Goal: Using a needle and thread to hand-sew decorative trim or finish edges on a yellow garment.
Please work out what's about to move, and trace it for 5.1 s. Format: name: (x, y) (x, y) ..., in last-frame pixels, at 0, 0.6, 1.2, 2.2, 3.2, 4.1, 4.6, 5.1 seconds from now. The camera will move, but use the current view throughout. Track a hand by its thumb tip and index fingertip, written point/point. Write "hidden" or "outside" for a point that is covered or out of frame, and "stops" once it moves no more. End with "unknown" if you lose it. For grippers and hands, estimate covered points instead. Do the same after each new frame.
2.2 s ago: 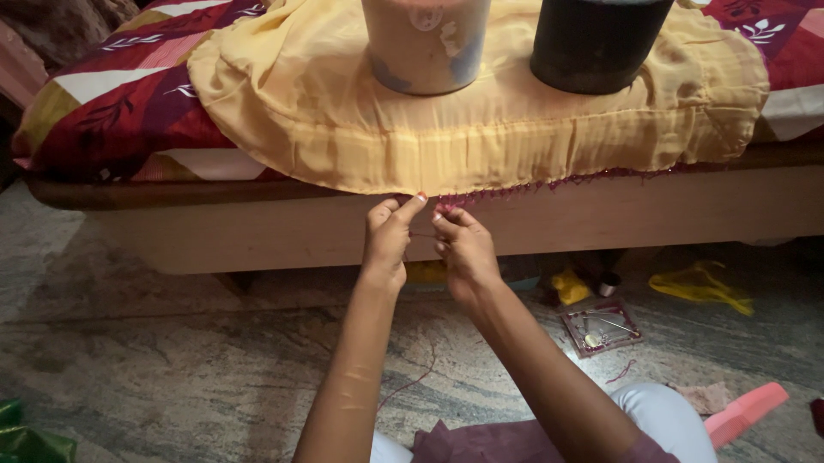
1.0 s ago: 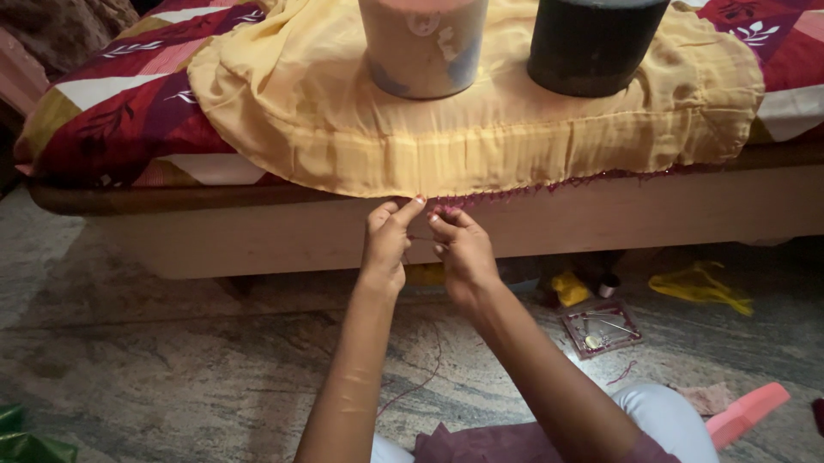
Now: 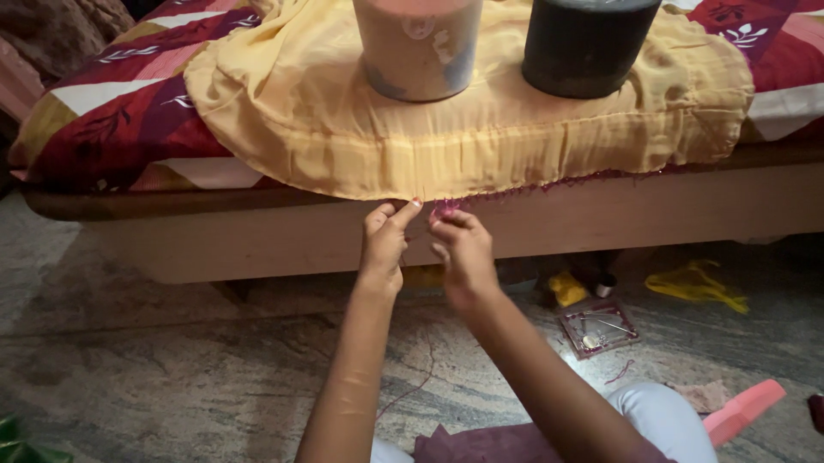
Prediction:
maroon thread with sewing needle: (426, 225) (439, 252) (541, 297) (565, 333) (438, 266) (451, 264) (404, 240) (438, 272)
left hand: (416, 200)/(416, 210) (418, 225)/(419, 230) (431, 249)/(432, 246) (422, 235)/(419, 238) (434, 295)/(428, 295) (386, 274)/(389, 273) (371, 270)/(375, 269) (403, 283)/(408, 280)
right hand: (436, 219)/(442, 213) (452, 267)/(449, 262) (726, 412)/(730, 415) outside (452, 269)/(449, 263) (599, 357)/(588, 344) (689, 391)/(689, 387) (459, 317)/(450, 308)

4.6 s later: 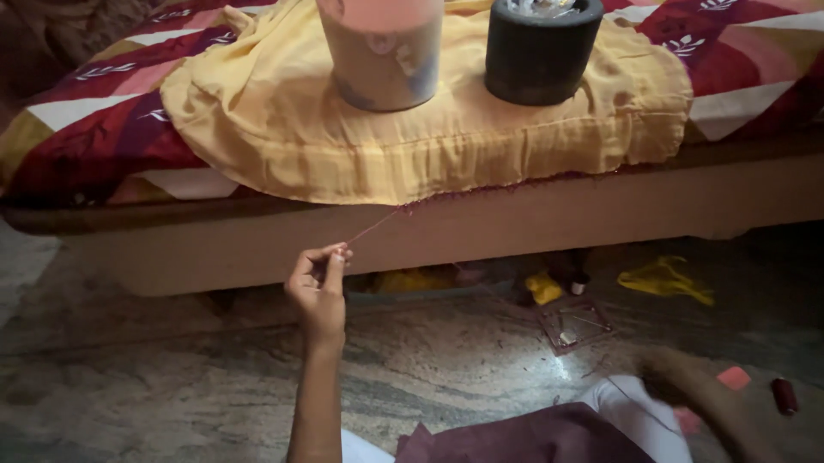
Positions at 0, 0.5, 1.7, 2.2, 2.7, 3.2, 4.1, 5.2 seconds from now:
maroon thread with sewing needle: (373, 228) (402, 253) (390, 207) (381, 208) (385, 197) (381, 201) (392, 205) (374, 220)
left hand: (337, 251)/(341, 250) (370, 265)/(375, 262) (368, 192)/(382, 213) (363, 184)/(378, 207) (357, 179)/(376, 206) (367, 174)/(385, 202) (385, 204)/(385, 201) (362, 227)/(361, 230)
right hand: (645, 358)/(646, 354) (421, 292)/(413, 284) (398, 216)/(399, 212) (391, 204)/(382, 211) (397, 203)/(395, 199) (386, 210)/(380, 205) (396, 205)/(397, 184) (405, 222)/(404, 220)

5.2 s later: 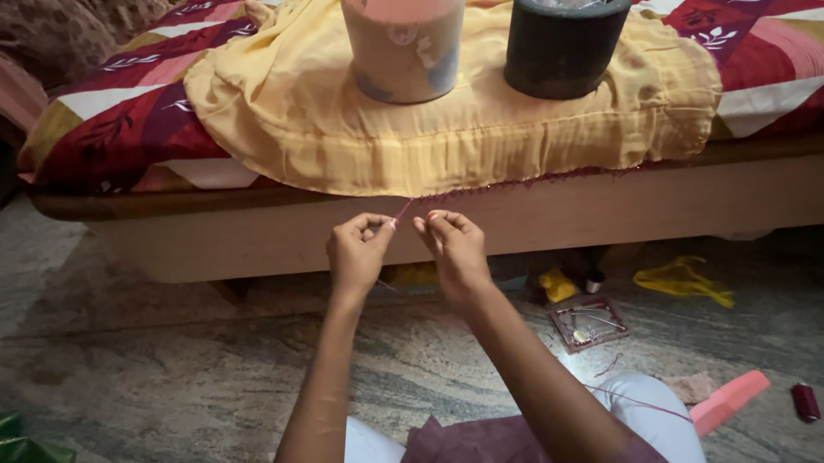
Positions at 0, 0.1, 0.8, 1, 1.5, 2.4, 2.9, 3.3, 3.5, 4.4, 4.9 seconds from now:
maroon thread with sewing needle: (402, 215) (400, 215) (400, 215) (399, 220) (406, 210) (429, 271) (411, 258) (403, 218) (398, 228) (403, 215) (404, 207)
left hand: (390, 222)/(388, 224) (391, 222)/(390, 224) (392, 220)/(395, 225) (395, 220)/(396, 226) (394, 202)/(400, 213) (409, 204)/(408, 199) (404, 202)/(407, 206) (389, 216)/(389, 211) (382, 227)/(380, 229) (390, 218)/(389, 217) (389, 181)/(403, 208)
right hand: (432, 218)/(432, 216) (429, 218)/(426, 215) (416, 210)/(407, 217) (410, 211)/(400, 210) (416, 220)/(416, 213) (422, 200)/(419, 203) (420, 204)/(417, 197) (414, 218)/(411, 216) (414, 226)/(410, 223) (419, 218)/(414, 218) (407, 225)/(403, 211)

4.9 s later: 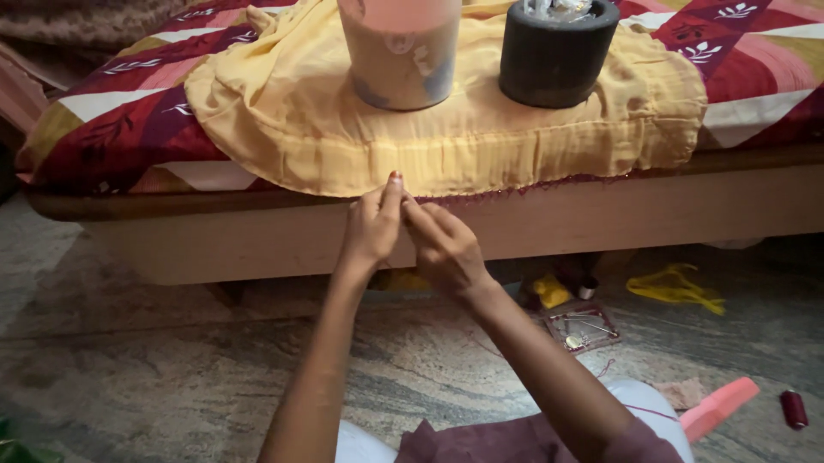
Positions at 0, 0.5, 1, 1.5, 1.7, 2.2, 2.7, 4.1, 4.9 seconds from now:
maroon thread with sewing needle: (409, 202) (423, 206) (420, 202) (413, 210) (406, 223) (406, 223) (410, 219) (538, 368) (544, 364)
left hand: (394, 175)/(408, 203) (416, 209)/(415, 205) (410, 200)/(405, 201) (402, 207)/(398, 205) (391, 226)/(387, 228) (399, 226)/(400, 231) (400, 217)/(405, 224) (410, 228)/(412, 226) (413, 236)/(416, 238)
right hand: (412, 220)/(408, 206) (426, 200)/(424, 202) (431, 204)/(431, 198) (417, 217)/(419, 214) (420, 221)/(416, 221) (426, 209)/(422, 211) (418, 222)/(416, 223) unknown

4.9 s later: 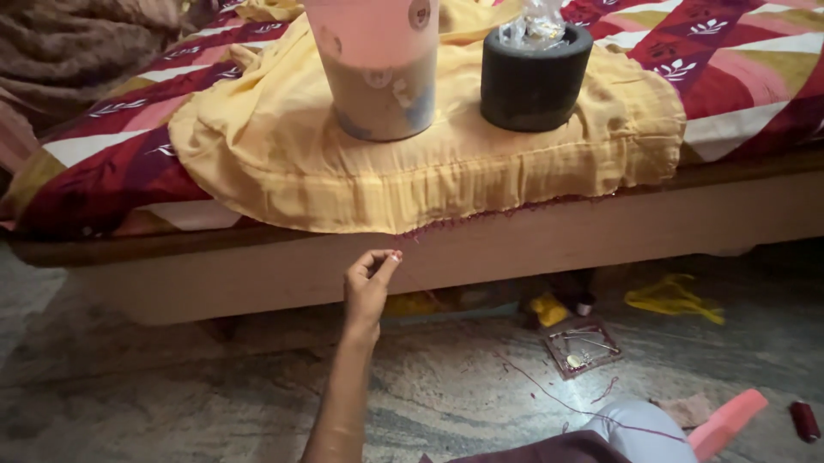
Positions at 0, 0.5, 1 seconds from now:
maroon thread with sewing needle: (528, 376) (549, 374) (521, 382)
large black-handled scissors: hidden (507, 292) (492, 281)

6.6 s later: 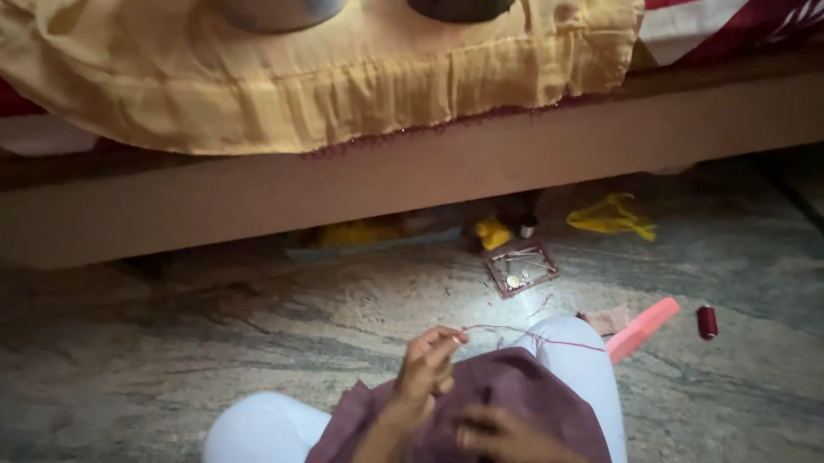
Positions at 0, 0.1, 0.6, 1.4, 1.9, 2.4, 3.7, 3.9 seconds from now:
maroon thread with sewing needle: (515, 331) (527, 340) (534, 353) (503, 350) hidden hidden hidden hidden
thin metal needle tool: hidden hidden hidden hidden hidden (509, 272) (418, 324) (414, 322)
left hand: (453, 341)/(458, 344) (464, 353)/(471, 356) (339, 370)/(343, 367) (333, 361)/(328, 357) (336, 367)/(331, 362) (342, 369)/(338, 362) (397, 318)/(400, 313) (389, 316)/(392, 312)
right hand: (462, 442)/(453, 424) (489, 369)/(465, 384) (628, 309)/(625, 308) (606, 282)/(602, 276) (501, 272)/(505, 268) (502, 273)/(504, 270) (425, 326)/(420, 328) (419, 332)/(422, 335)

